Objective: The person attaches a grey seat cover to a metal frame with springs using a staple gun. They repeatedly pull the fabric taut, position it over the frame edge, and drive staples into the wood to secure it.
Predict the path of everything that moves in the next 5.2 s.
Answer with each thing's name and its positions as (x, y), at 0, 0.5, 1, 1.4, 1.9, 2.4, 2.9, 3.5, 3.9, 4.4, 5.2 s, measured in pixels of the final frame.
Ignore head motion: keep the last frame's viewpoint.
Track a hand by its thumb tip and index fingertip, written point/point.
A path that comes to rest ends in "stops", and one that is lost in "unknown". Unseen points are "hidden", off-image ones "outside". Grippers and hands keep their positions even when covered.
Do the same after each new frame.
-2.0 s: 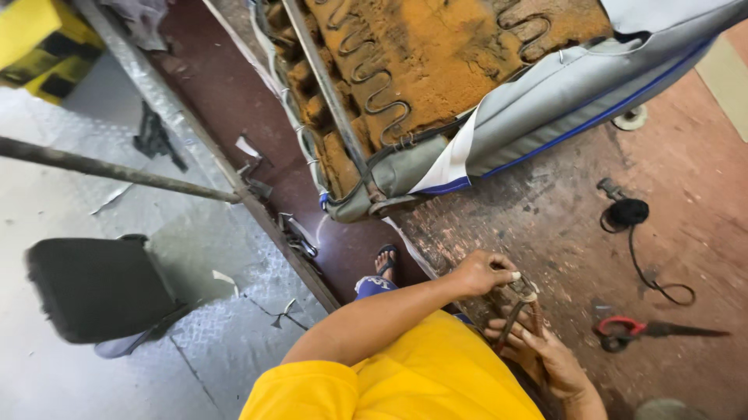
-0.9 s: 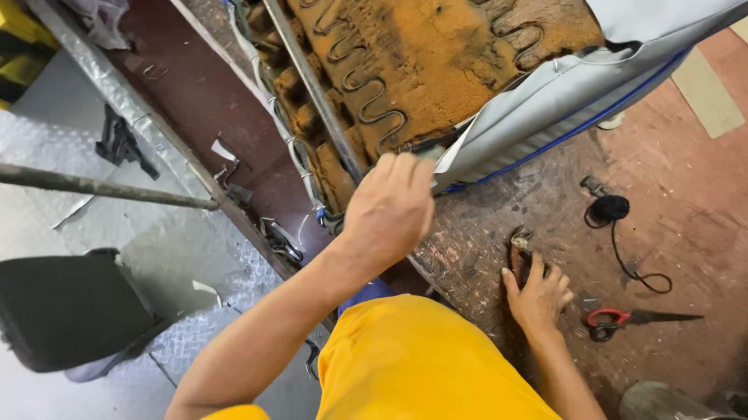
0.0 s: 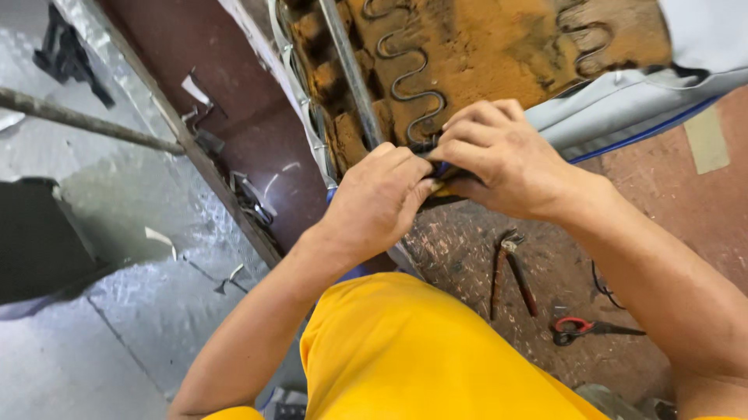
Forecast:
grey seat cover with blue piping: (596, 114) (595, 120) (573, 121) (599, 113) (593, 113) (595, 115) (599, 106) (598, 115) (605, 112) (600, 113) (590, 117)
left hand: (428, 187)/(425, 174) (406, 236)/(378, 163) (413, 232)/(388, 167) (430, 213)/(389, 163) (410, 202)/(384, 163) (432, 187)/(407, 153) (427, 204)/(426, 184) (433, 199)/(424, 169) (427, 199)/(433, 169) (426, 194)/(426, 170) (435, 173)/(427, 160)
right hand: (449, 192)/(435, 158) (452, 190)/(442, 178) (433, 186)/(435, 175) (428, 186)/(437, 165) (419, 186)/(425, 166) (428, 172)/(432, 156) (464, 196)/(480, 165) (456, 183)/(450, 168) (460, 188)/(451, 173) (471, 179)/(460, 162) (461, 162)/(465, 158)

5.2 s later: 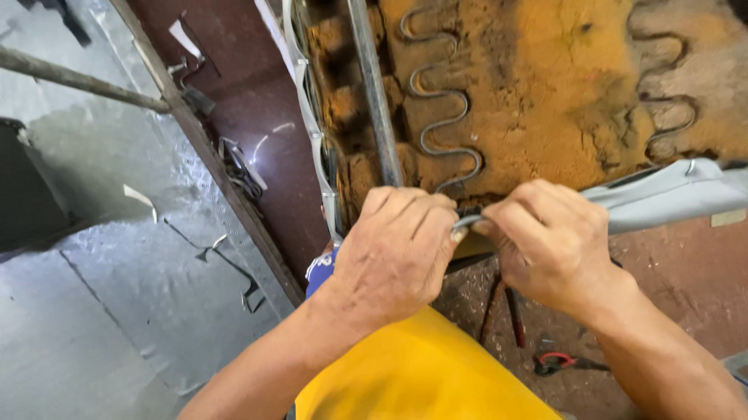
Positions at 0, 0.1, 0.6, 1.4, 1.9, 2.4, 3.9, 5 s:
grey seat cover with blue piping: (649, 201) (648, 199) (666, 200) (606, 199) (601, 183) (734, 196) (690, 195) (638, 191)
left hand: (459, 237)/(453, 222) (457, 234)/(451, 220) (444, 204)/(437, 188) (421, 190)/(419, 176) (418, 182)/(414, 170) (454, 199)/(447, 190) (433, 198)/(430, 186) (427, 184)/(420, 173)
right hand: (486, 217)/(494, 218) (482, 216)/(492, 215) (460, 190)/(482, 186) (525, 289)/(546, 280) (537, 303)/(568, 293) (563, 195)/(572, 178) (452, 218)/(450, 176) (508, 278)/(519, 259)

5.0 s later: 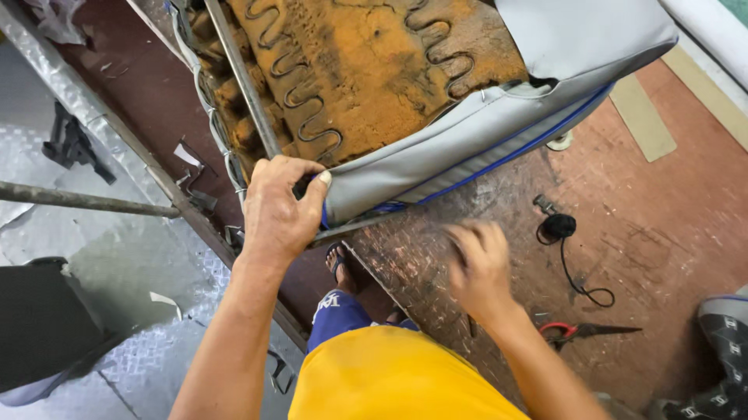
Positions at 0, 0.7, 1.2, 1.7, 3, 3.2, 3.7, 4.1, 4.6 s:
red-handled hog ring pliers: (471, 313) (481, 281) (477, 278) hidden (451, 214) (462, 226) (428, 211) (421, 176) (392, 112)
grey seat cover with blue piping: (485, 134) (482, 134) (480, 135) (484, 129) (452, 140) (452, 137) (452, 135) (463, 95) (471, 125)
left hand: (324, 179)/(318, 173) (331, 177)/(328, 173) (329, 175)/(326, 169) (324, 175)/(320, 169) (347, 209)/(341, 193) (344, 209)/(341, 190) (345, 208)/(340, 190) (344, 208)/(336, 199) (345, 212)/(344, 198)
right hand: (447, 251)/(448, 231) (460, 311)/(495, 282) (474, 323)/(428, 282) (423, 287)/(424, 244) (482, 214)/(466, 211) (487, 233)/(472, 234) (437, 192)/(469, 158) (416, 149)/(455, 86) (347, 79)/(360, 76)

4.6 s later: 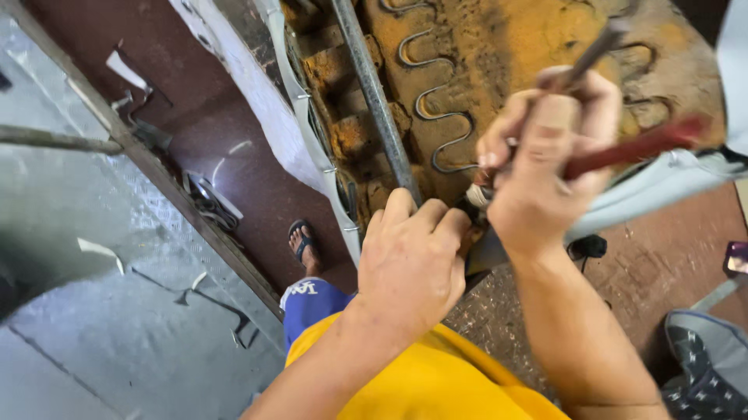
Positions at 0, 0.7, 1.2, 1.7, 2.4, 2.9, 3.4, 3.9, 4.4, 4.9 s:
red-handled hog ring pliers: (555, 146) (522, 140) outside (524, 334) hidden hidden outside outside outside outside
grey seat cover with blue piping: (654, 189) (667, 193) (628, 193) (623, 170) stops
metal can of hog rings: (582, 416) (582, 416) (582, 416) (582, 416) (582, 416) outside (556, 397) (572, 404) (577, 404) (587, 404)
left hand: (455, 249)/(459, 233) (463, 229)/(459, 221) (444, 229)/(441, 212) (521, 291)/(528, 304) (573, 395)/(568, 388) (566, 396)/(551, 384) outside (513, 398)/(512, 391) (545, 417)/(544, 411) outside
right hand: (555, 111)/(551, 99) (513, 112)/(532, 96) outside (492, 363)/(513, 341) outside outside outside (532, 419)/(541, 416) outside/(545, 414) outside/(549, 418)

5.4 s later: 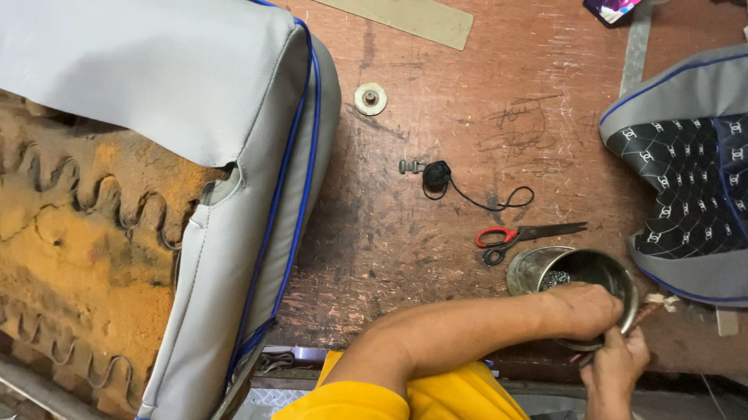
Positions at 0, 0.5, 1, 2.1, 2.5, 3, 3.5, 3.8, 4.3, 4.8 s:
red-handled hog ring pliers: (632, 325) (644, 321) (699, 370) (470, 279) (455, 275) (433, 286) (406, 252) (343, 299) stops
grey seat cover with blue piping: (248, 204) (248, 204) (248, 204) (248, 204) (248, 204) (248, 204) (251, 209) (268, 205) (283, 271) (291, 300)
metal can of hog rings: (576, 292) (590, 282) (574, 271) stops
left hand: (606, 323)/(604, 321) (626, 321)/(641, 317) (639, 314)/(649, 316) (440, 252)/(440, 245) (429, 252)/(429, 246) (406, 264)/(406, 254) (242, 386)/(231, 368) (211, 337)/(182, 318) (209, 362)/(193, 343) (221, 365)/(204, 336)
right hand: (605, 314)/(610, 308) (621, 311)/(626, 295) (701, 356)/(690, 339) (479, 309)/(462, 289) (467, 302)/(453, 282) (442, 304)/(428, 295) (418, 273)/(428, 234) (367, 269)/(365, 239) (265, 277)/(236, 270) (280, 282)/(256, 279)

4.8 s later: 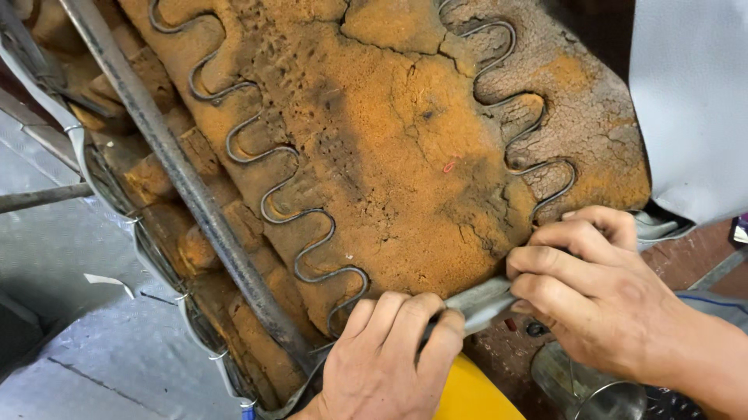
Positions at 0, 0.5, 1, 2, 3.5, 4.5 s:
red-handled hog ring pliers: (506, 323) (506, 323) (506, 323) (506, 323) (462, 265) (484, 251)
grey seat cover with blue piping: (485, 303) (489, 304) (479, 288) (612, 189) (507, 171) (520, 185)
left hand: (451, 346)/(453, 308) (475, 334)/(456, 296) (471, 309)/(459, 304) (479, 295)/(458, 266) (443, 239)/(427, 219) (461, 250)/(447, 242)
right hand: (525, 301)/(519, 287) (512, 305)/(508, 280) (495, 283)/(498, 267) (494, 273)/(480, 241) (446, 292)/(484, 267) (466, 268)/(501, 255)

